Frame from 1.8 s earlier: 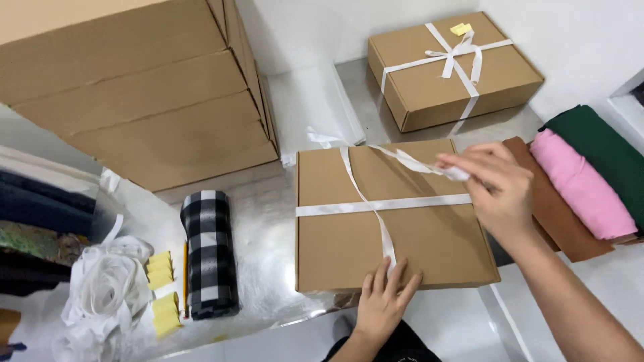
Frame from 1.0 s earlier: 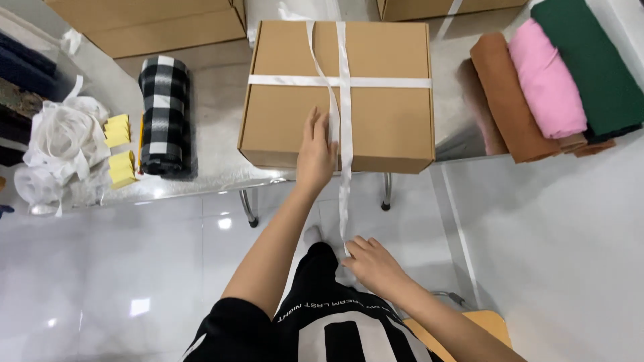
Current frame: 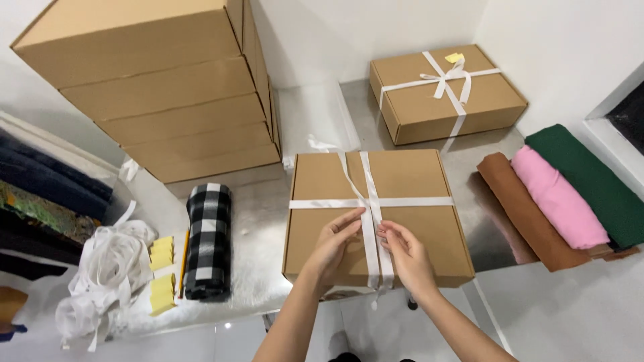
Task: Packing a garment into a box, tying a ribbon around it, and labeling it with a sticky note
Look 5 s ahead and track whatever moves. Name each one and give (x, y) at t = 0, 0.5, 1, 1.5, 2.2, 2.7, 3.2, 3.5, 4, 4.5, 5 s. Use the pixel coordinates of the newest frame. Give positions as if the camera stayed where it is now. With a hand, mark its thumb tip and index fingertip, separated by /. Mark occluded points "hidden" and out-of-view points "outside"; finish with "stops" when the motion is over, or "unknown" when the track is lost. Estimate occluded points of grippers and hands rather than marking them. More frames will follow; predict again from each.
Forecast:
white ribbon: (370, 206) (363, 197) (359, 190) (369, 200) stops
left hand: (362, 222)/(363, 208) (350, 207)/(359, 200) (357, 205)/(362, 201) (360, 207)/(365, 202) (363, 219)/(366, 208) stops
right hand: (389, 232)/(383, 222) (345, 142)/(350, 137) (334, 82)/(334, 65) (371, 153)/(361, 144) (367, 150)/(364, 150) (373, 143)/(371, 142) (376, 156)/(381, 147) (373, 195)/(373, 199) (397, 196)/(390, 189) (369, 155)/(364, 152) (374, 156)/(369, 151)

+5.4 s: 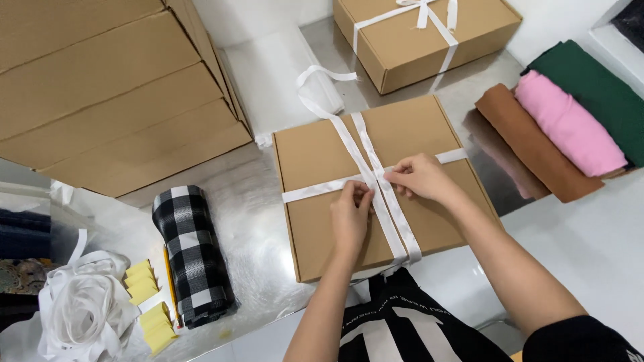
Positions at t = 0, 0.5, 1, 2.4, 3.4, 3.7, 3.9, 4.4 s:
left hand: (371, 192)/(366, 192) (370, 193)/(366, 191) (371, 194)/(368, 192) (375, 187)/(376, 190) (370, 195)/(364, 191) (373, 195)/(370, 194) (389, 196)/(385, 215) (337, 105)/(341, 100)
right hand: (389, 179)/(391, 180) (389, 203)/(395, 199) (393, 209)/(391, 210) (366, 110)/(356, 106) (378, 170)/(374, 170) (392, 225)/(388, 227) (394, 229)/(390, 225) (396, 239)/(394, 237)

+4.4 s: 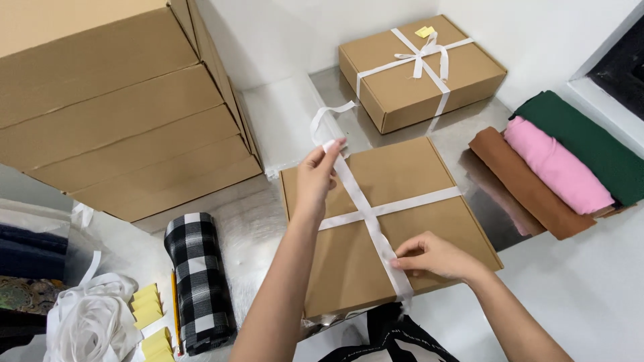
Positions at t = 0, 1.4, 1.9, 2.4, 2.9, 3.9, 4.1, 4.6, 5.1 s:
white ribbon: (367, 213) (347, 214) (359, 210) (361, 209) (362, 207) (394, 244) (409, 258) (419, 290) (394, 245)
left hand: (340, 144)/(343, 140) (303, 181)/(306, 177) (344, 202)/(350, 199) (377, 223)/(373, 217) (381, 210)/(380, 209) (410, 323)/(409, 304) outside/(430, 353) outside outside
right hand: (394, 268)/(392, 266) (358, 257)/(368, 254) (369, 164)/(372, 162) (365, 188)/(368, 190) (384, 219)/(372, 201) outside outside outside outside

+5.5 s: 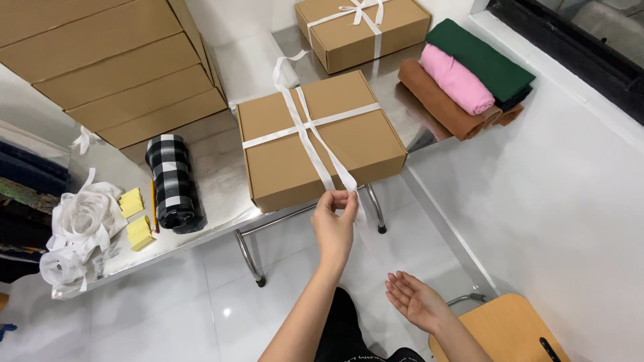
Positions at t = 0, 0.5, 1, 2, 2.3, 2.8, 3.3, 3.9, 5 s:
left hand: (352, 195)/(352, 202) (361, 230)/(356, 231) (358, 226)/(353, 230) (290, 120)/(286, 111) (285, 114)/(282, 108) (290, 112)/(286, 108) (314, 129)/(313, 131) (323, 130)/(325, 131) (330, 144)/(331, 146)
right hand: (401, 274)/(398, 275) (344, 193)/(348, 186) (321, 142)/(323, 151) (314, 79)/(308, 82) (296, 85)/(296, 98) (297, 87)/(293, 91) (290, 88)/(290, 92) (302, 90)/(304, 92) (291, 85)/(291, 85)

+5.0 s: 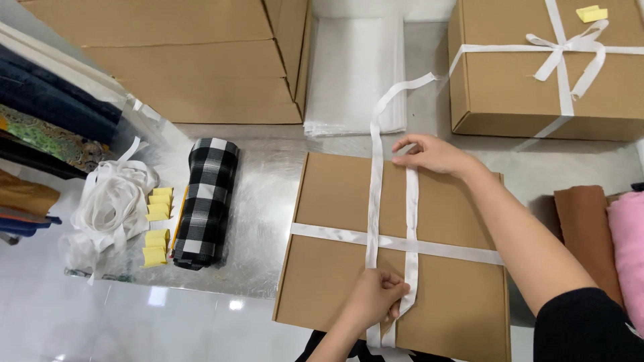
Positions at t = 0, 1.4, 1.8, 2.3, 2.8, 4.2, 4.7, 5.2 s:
white ribbon: (392, 242) (399, 271) (398, 277) (404, 282) (406, 326) (411, 321) (406, 273) (405, 259)
left hand: (405, 287)/(404, 295) outside outside/(349, 345) outside outside outside (388, 312)/(389, 285) (379, 293)/(387, 278)
right hand: (394, 161)/(394, 155) outside outside outside outside outside outside/(397, 348) (412, 335)/(393, 317)

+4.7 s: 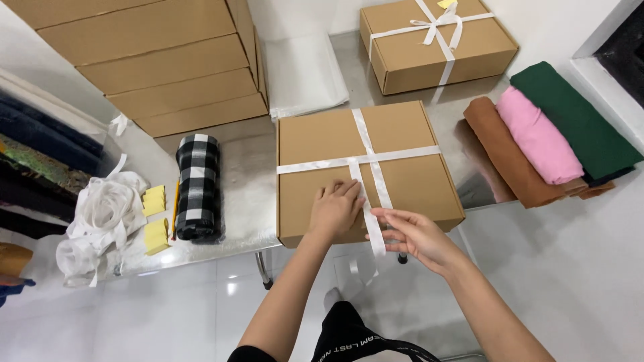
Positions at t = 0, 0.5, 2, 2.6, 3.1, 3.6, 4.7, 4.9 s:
left hand: (363, 199)/(360, 187) (354, 191)/(356, 177) (350, 117)/(345, 111) (348, 59)/(349, 58) (355, 127)/(352, 130) (348, 110)/(338, 110) (381, 172)/(375, 183) (373, 159)/(383, 175)
right hand: (388, 217)/(375, 213) (382, 199)/(368, 202) (350, 140)/(352, 139) (349, 125)/(352, 131) (342, 81)/(345, 81) (344, 122)/(345, 121) (346, 113)/(344, 113) (343, 111)/(344, 112)

